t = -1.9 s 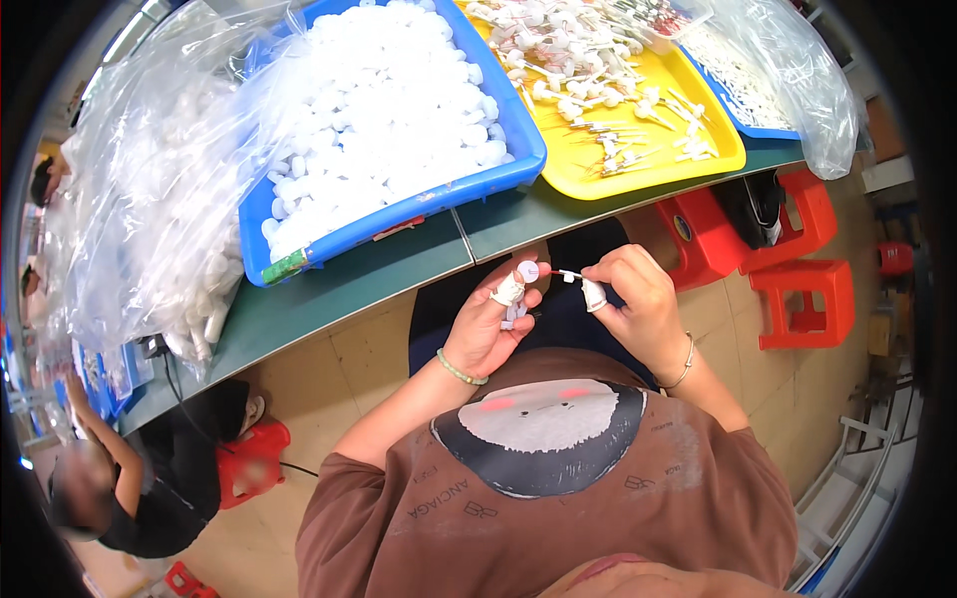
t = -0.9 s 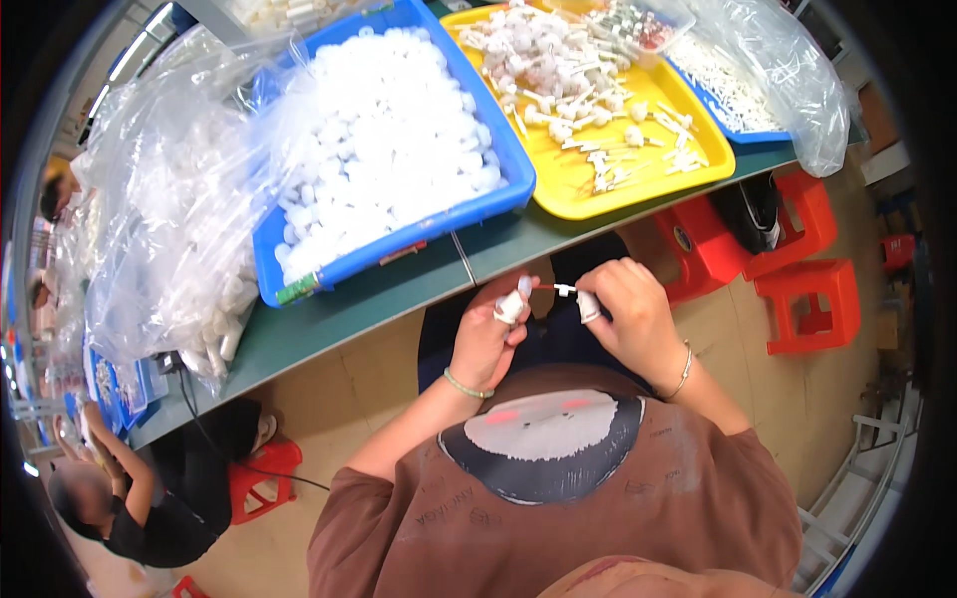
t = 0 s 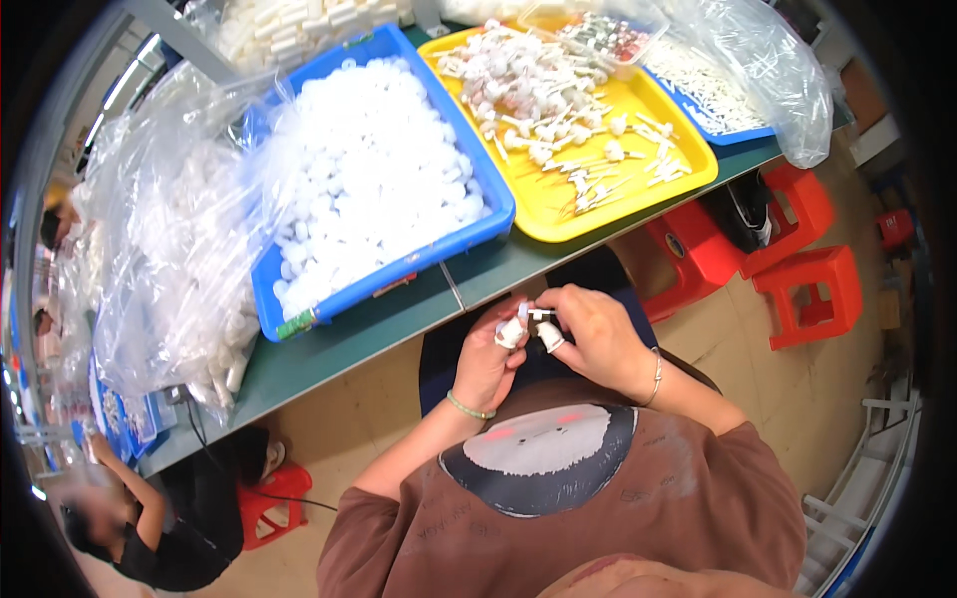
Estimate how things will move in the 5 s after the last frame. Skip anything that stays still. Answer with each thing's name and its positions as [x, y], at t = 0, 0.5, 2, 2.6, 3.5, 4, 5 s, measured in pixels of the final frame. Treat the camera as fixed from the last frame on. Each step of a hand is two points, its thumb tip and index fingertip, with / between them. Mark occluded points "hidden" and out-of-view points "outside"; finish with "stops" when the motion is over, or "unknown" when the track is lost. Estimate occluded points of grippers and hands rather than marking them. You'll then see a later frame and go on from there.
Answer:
left hand: [518, 321]/[524, 299] [523, 323]/[525, 304] [511, 324]/[513, 305] [511, 320]/[512, 304] [510, 313]/[533, 304] [520, 323]/[537, 314] [510, 319]/[529, 294]
right hand: [551, 333]/[551, 309] [545, 322]/[551, 318] [610, 286]/[604, 271] [580, 322]/[571, 308] [625, 225]/[628, 206] [643, 163]/[629, 147] [612, 205]/[611, 193]

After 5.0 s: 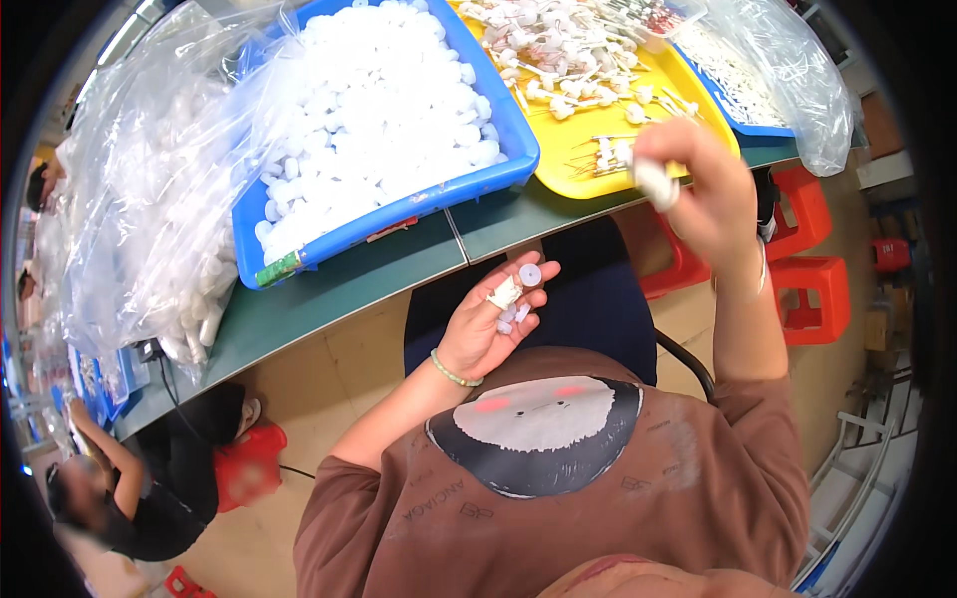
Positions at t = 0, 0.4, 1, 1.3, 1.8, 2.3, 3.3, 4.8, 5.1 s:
thin white stem with red tip: hidden [563, 277] [552, 280] [552, 282] [556, 280] [551, 280] [554, 284] [546, 291] [556, 293]
thin white stem with red tip: hidden [564, 286] [556, 294] [563, 309] [566, 308] [561, 310] hidden hidden hidden
left hand: [512, 280]/[533, 255] [502, 274]/[512, 259] [505, 275]/[514, 248] [511, 279]/[516, 249] [513, 280]/[515, 246] [510, 278]/[513, 246] [519, 278]/[527, 258] [530, 299]/[535, 277] [536, 298]/[540, 280]
right hand: [642, 170]/[642, 157] [585, 293]/[590, 284] [570, 290]/[574, 294] [572, 298]/[571, 300] [574, 292]/[574, 297] [569, 293]/[570, 295] [552, 305]/[561, 284] [553, 304]/[559, 295] [552, 302]/[557, 292]

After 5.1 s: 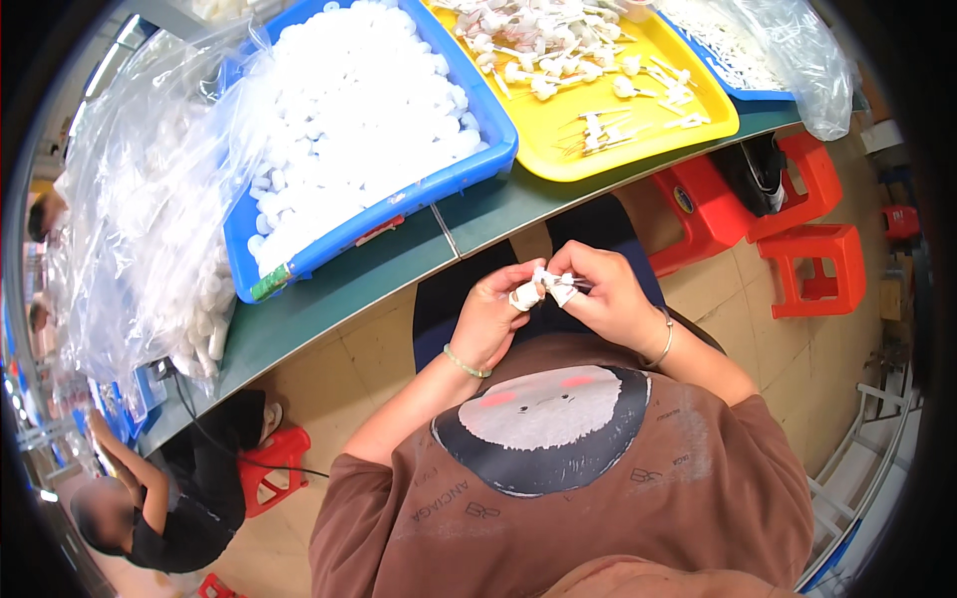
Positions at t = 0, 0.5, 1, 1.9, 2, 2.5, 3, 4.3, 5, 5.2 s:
round white plastic cap: [538, 275] [515, 264] [510, 259] [523, 263] [524, 263] [528, 266] [527, 265] hidden hidden hidden
thin white stem with red tip: [556, 280] [545, 268] [544, 259] [540, 269] [540, 267] [542, 269] [542, 267] hidden hidden hidden
thin white stem with red tip: hidden hidden hidden [563, 300] [564, 303] [573, 309] hidden hidden [560, 268] [565, 265]
left hand: [537, 286]/[539, 267] [512, 275]/[516, 251] [509, 276]/[510, 248] [525, 279]/[526, 248] [526, 280]/[528, 251] [529, 284]/[528, 253] [532, 285]/[527, 250] [519, 274]/[533, 263] [522, 275]/[532, 250] [522, 275]/[531, 248]
right hand: [551, 289]/[556, 278] [678, 110]/[672, 99] [623, 233]/[613, 213] [567, 286]/[559, 277] [568, 287]/[559, 278] [573, 288]/[564, 281] [560, 278]/[565, 263] [671, 63]/[663, 49] [562, 275]/[563, 260] [563, 276]/[567, 260]

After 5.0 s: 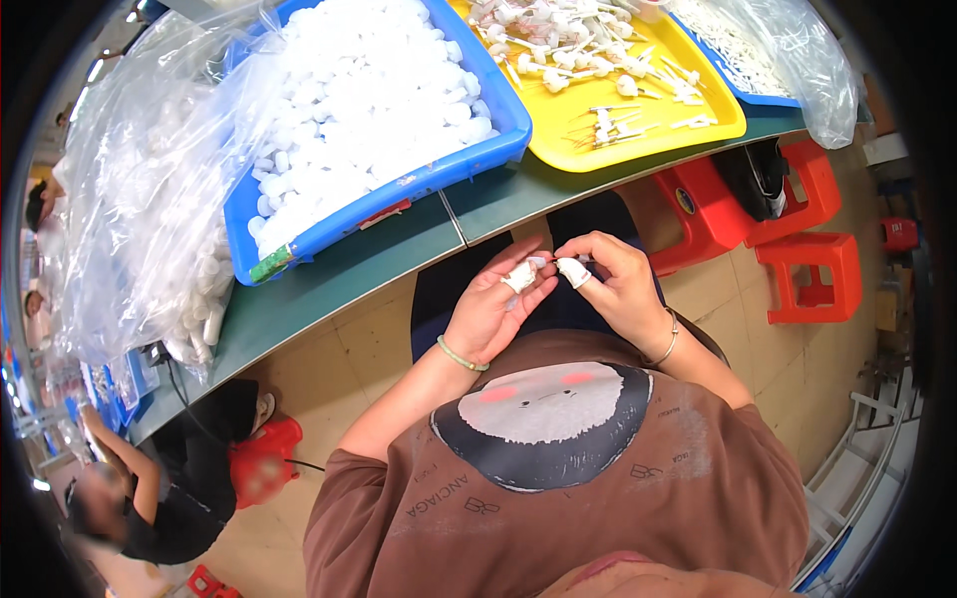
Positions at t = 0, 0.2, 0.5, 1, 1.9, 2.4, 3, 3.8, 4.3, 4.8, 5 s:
thin white stem with red tip: [565, 262] [570, 259] [564, 261] [565, 257] [563, 258] [565, 263] [549, 266] [555, 264] [549, 259] stops
round white plastic cap: [537, 263] [537, 259] [537, 256] [537, 256] [539, 257] [541, 261] [539, 263] [532, 265] [524, 260] stops
right hand: [567, 269]/[568, 254] [568, 270]/[572, 254] [564, 272]/[569, 258] [564, 268]/[572, 254] [565, 269]/[565, 256] [565, 272]/[567, 257] [558, 277]/[558, 272] [698, 99]/[687, 92] [703, 97]/[697, 85] [583, 263]/[571, 244] [585, 268]/[572, 248]

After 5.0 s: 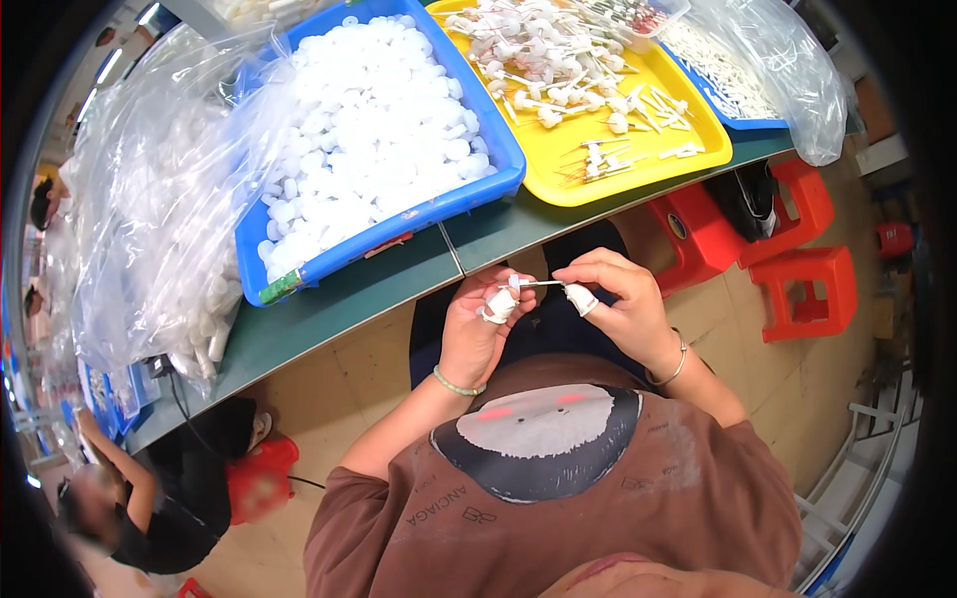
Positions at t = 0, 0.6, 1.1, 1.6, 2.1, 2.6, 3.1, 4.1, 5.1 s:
thin white stem with red tip: hidden hidden hidden hidden hidden [577, 247] [532, 281] [539, 285] [556, 291]
left hand: [507, 291]/[510, 275] [521, 294]/[525, 275] [520, 300]/[527, 289] [521, 292]/[535, 276] [510, 291]/[530, 271] [502, 284]/[528, 264] [493, 286]/[510, 267] [518, 294]/[524, 270] [525, 298]/[530, 283]
right hand: [577, 294]/[564, 275] [566, 301]/[556, 284] [665, 100]/[664, 82] [624, 147]/[599, 139] [605, 135]/[592, 125] [597, 256]/[593, 238] [557, 301]/[541, 282] [554, 296]/[556, 281] [690, 127]/[682, 115]

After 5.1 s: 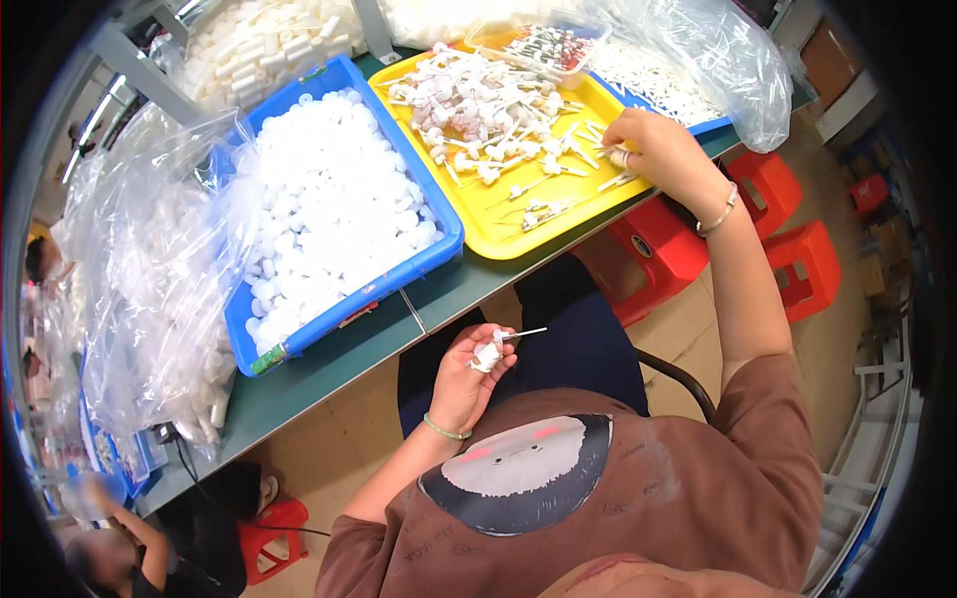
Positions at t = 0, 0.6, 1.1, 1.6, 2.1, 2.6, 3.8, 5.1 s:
round white plastic cap: [498, 338] [492, 338] [480, 335] [468, 332] [474, 332] [486, 325] hidden hidden
thin white stem with red tip: [522, 333] [517, 334] [510, 334] [496, 331] [501, 331] [501, 325] hidden hidden
left hand: [494, 345]/[497, 330] [486, 344]/[487, 329] [471, 342]/[478, 324] [461, 344]/[467, 325] [464, 340]/[472, 321] [484, 341]/[484, 312] [485, 346]/[493, 323] [468, 340]/[478, 324]
right hand: [628, 152]/[619, 142] [617, 155]/[612, 147] [547, 329]/[541, 318] [548, 335]/[538, 319] [540, 339]/[531, 332] [524, 344]/[518, 321] [566, 101]/[541, 81] [539, 344]/[521, 325]

